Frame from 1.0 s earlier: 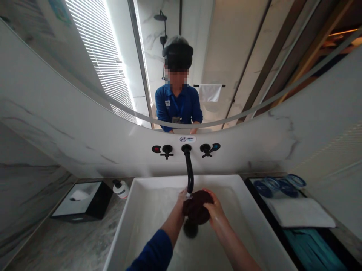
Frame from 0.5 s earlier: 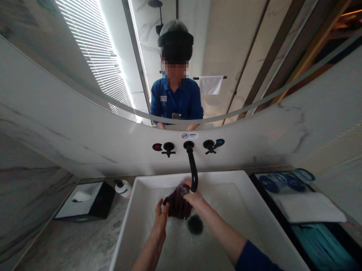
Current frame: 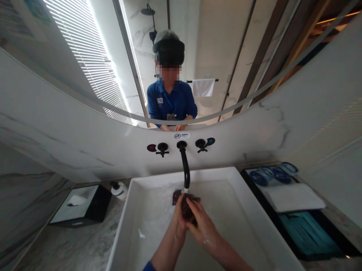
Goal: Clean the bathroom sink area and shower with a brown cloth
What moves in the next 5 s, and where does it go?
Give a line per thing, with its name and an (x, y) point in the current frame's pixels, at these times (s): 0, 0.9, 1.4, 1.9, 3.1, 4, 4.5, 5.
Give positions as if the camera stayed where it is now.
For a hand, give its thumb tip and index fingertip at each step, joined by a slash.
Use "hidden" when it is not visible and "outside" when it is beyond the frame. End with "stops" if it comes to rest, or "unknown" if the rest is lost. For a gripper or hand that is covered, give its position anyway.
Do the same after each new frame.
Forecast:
dark brown cloth: (186, 205) (168, 206) (179, 230) (176, 233) (141, 236) (144, 241) (143, 240) (148, 236)
left hand: (185, 193)/(192, 197) (162, 195)/(169, 193) (172, 224)/(181, 224) (169, 228)/(178, 236) (138, 233)/(149, 225) (140, 235)/(151, 234) (139, 234)/(149, 233) (143, 230)/(153, 228)
right hand: (191, 223)/(187, 200) (187, 238)/(184, 218) (182, 202)/(174, 199) (181, 220)/(177, 204) (157, 165)/(163, 150) (164, 169)/(168, 153) (155, 168)/(168, 156) (158, 170)/(167, 158)

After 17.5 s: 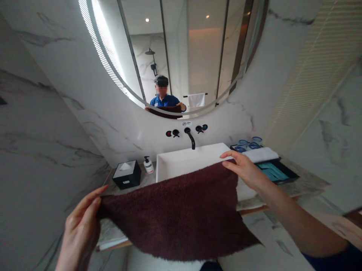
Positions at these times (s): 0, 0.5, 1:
dark brown cloth: (178, 213) (170, 171) (179, 160)
left hand: (109, 195)/(109, 186) (107, 178)/(105, 166) (119, 159)/(118, 163)
right hand: (221, 166)/(220, 162) (222, 153)/(217, 144) (218, 125)/(219, 131)

